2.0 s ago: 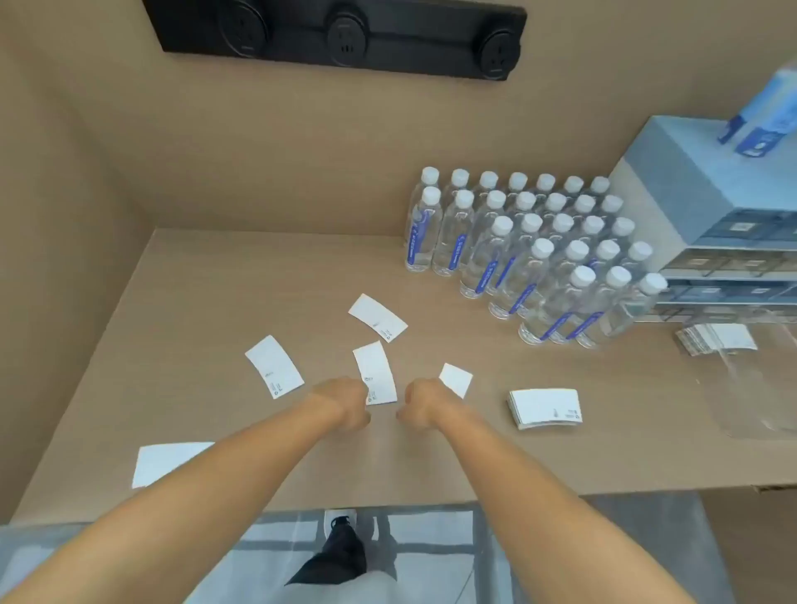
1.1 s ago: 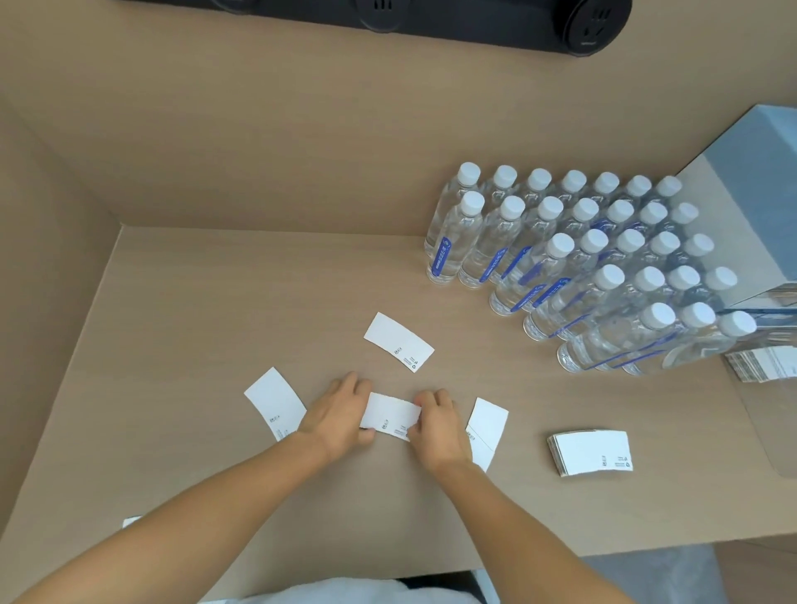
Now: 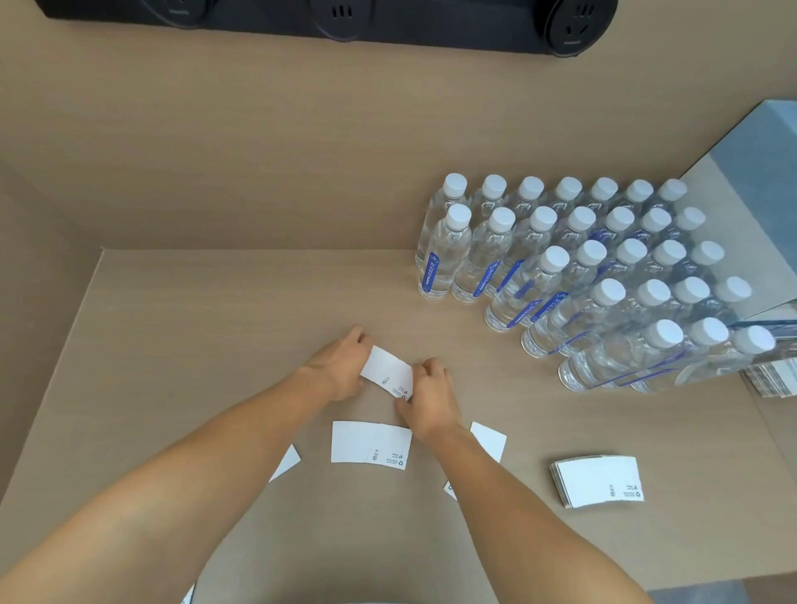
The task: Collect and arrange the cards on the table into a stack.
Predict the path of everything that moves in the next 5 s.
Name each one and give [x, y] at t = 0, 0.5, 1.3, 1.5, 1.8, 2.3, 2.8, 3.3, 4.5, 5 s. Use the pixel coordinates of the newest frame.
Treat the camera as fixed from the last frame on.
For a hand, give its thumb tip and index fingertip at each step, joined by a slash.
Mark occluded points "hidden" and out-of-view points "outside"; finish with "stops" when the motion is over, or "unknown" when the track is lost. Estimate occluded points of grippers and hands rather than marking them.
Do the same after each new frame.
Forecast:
white card: [387, 371] [374, 437] [361, 460] [361, 464] [380, 470] [375, 479] [375, 479] [375, 479] [375, 479] hidden
white card: [483, 448] [483, 448] [483, 448] [483, 448] [483, 448] [479, 472] [481, 475] [482, 476] [376, 439] [368, 450]
left hand: [353, 375]/[363, 352] [350, 441]/[360, 405] [337, 460]/[340, 431] [337, 461]/[338, 434] [367, 453]/[368, 413] [443, 440]/[471, 427] [480, 468]/[494, 462] [474, 437]/[501, 437] [356, 458]/[355, 415] [338, 459]/[345, 430]
right hand: [403, 396]/[413, 376] [398, 461]/[398, 425] [409, 460]/[399, 432] [411, 457]/[398, 423] [461, 438]/[453, 403] [495, 495]/[498, 493] [449, 489]/[489, 482] [454, 496]/[488, 482] [400, 458]/[404, 420] [407, 461]/[401, 436]

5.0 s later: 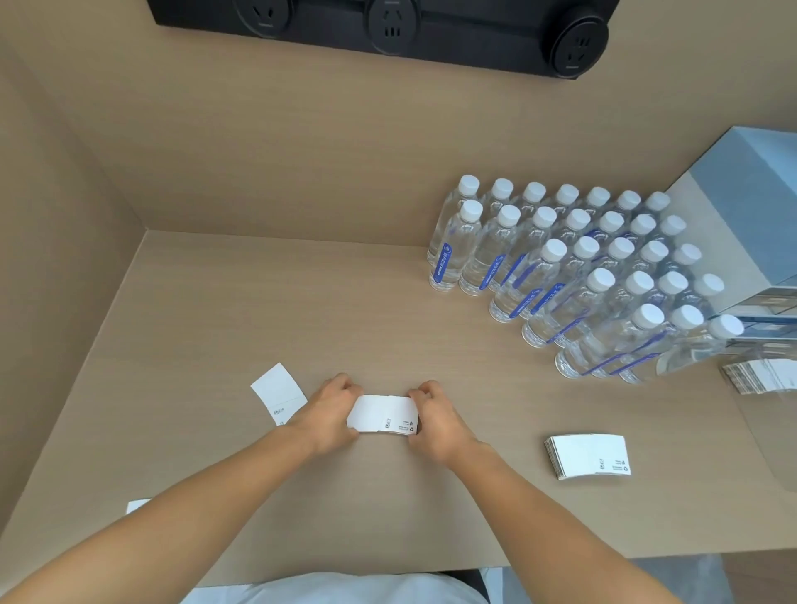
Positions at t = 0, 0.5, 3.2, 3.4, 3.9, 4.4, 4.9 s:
white card: [280, 394] [280, 394] [381, 413] [381, 415] [391, 413] stops
white card: [137, 506] [137, 506] [137, 506] [137, 506] [137, 506] [159, 535] [145, 545]
left hand: [354, 422]/[360, 398] [348, 421]/[353, 384] [362, 431]/[359, 389] [363, 434]/[363, 393] [345, 450]/[324, 396] [113, 529]/[132, 487] [119, 556]/[146, 504]
right hand: [416, 428]/[411, 406] [407, 435]/[406, 396] [414, 414]/[411, 406] [421, 427]/[412, 411] [440, 432]/[433, 388] [212, 534]/[221, 493] [204, 543]/[205, 509]

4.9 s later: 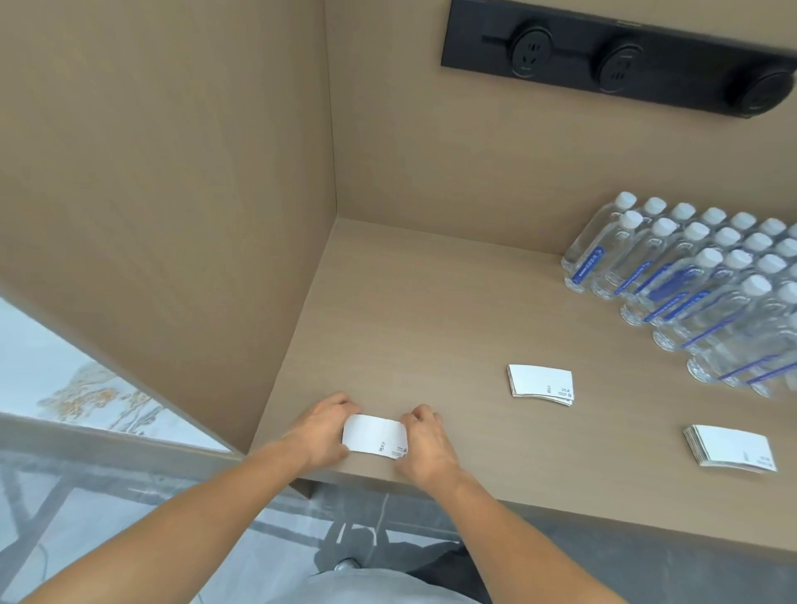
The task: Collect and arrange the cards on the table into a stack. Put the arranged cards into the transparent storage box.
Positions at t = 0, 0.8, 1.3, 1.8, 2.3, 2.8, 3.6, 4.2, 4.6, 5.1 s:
white card: [375, 436] [487, 393] [530, 379] [522, 384] [523, 390] [525, 393] [529, 379] [553, 404] [561, 454] [616, 452]
left hand: [346, 446]/[359, 414] [481, 403]/[479, 372] [534, 386]/[524, 359] [522, 387]/[520, 370] [520, 394]/[516, 381] [523, 400]/[519, 376] [519, 356]/[501, 364] [543, 380]/[546, 387] [553, 413]/[559, 440] [625, 420]/[627, 443]
right hand: [406, 450]/[402, 427] [528, 415]/[525, 381] [572, 395]/[568, 365] [563, 392]/[555, 367] [569, 396]/[552, 375] [562, 403]/[556, 384] [563, 367]/[561, 352] [604, 387]/[600, 401] [594, 447]/[576, 456] [677, 429]/[644, 448]

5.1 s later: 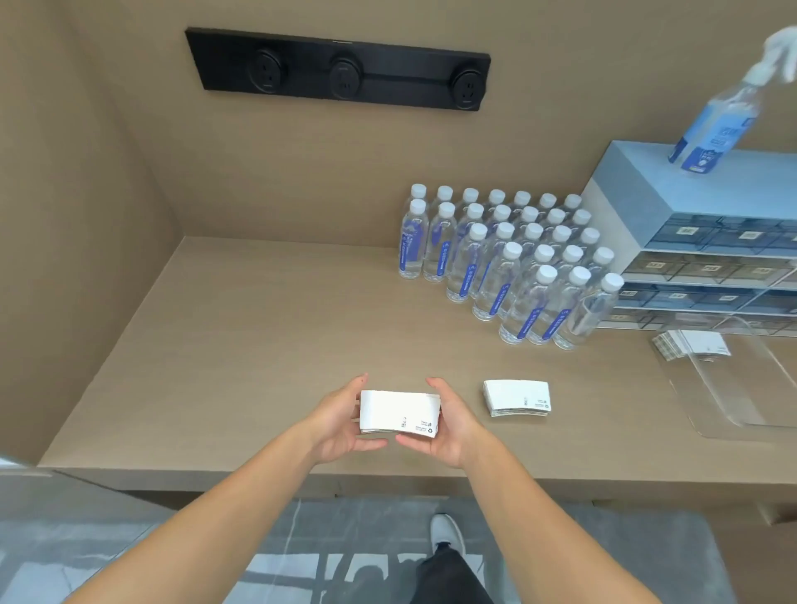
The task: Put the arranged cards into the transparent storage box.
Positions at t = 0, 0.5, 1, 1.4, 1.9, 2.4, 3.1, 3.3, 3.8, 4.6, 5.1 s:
white card: [400, 412] [512, 366] [528, 383] [523, 387] [522, 389] [534, 388] [521, 394] [520, 392] [521, 387] [515, 396] [525, 398]
left hand: [371, 377]/[382, 398] [477, 329]/[485, 359] [491, 347]/[498, 379] [499, 351]/[490, 369] [509, 348]/[500, 368] [532, 404]/[512, 355] [498, 399]/[496, 381] [521, 408]/[494, 369] [495, 338]/[496, 380] [500, 422]/[495, 386] [518, 421]/[504, 384]
right hand: [420, 379]/[405, 401] [536, 338]/[526, 359] [546, 365]/[540, 375] [537, 370]/[547, 376] [533, 373]/[541, 385] [554, 388]/[548, 354] [548, 402]/[536, 384] [542, 416]/[542, 362] [539, 352]/[529, 381] [544, 409]/[526, 383] [549, 414]/[535, 386]

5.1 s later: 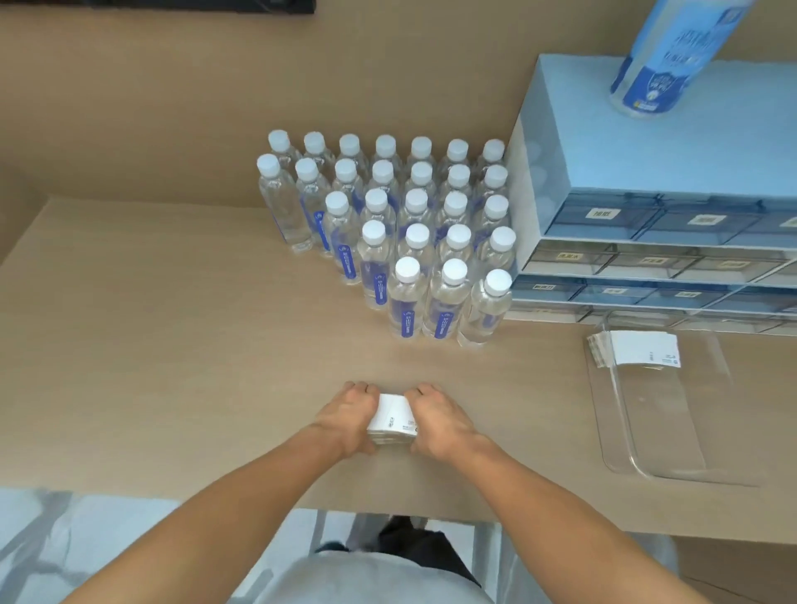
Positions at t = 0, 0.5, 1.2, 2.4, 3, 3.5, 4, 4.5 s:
white card: [392, 415] [588, 440] [659, 406] [669, 404] [661, 410] [654, 407] stops
stack of white cards: [392, 421] [586, 445] [659, 410] [670, 408] [661, 413] [655, 410] stops
left hand: [375, 444]/[373, 395] [552, 467]/[559, 411] [633, 431]/[624, 381] [652, 436]/[635, 379] [633, 425]/[622, 390] [620, 415]/[614, 384] [613, 415]/[613, 392] [612, 413]/[612, 387]
right hand: [415, 437]/[409, 400] [611, 481]/[620, 433] [696, 421]/[673, 391] [697, 430]/[686, 363] [686, 441]/[677, 391] [693, 424]/[679, 389] [704, 422]/[678, 393] [699, 415]/[676, 393]

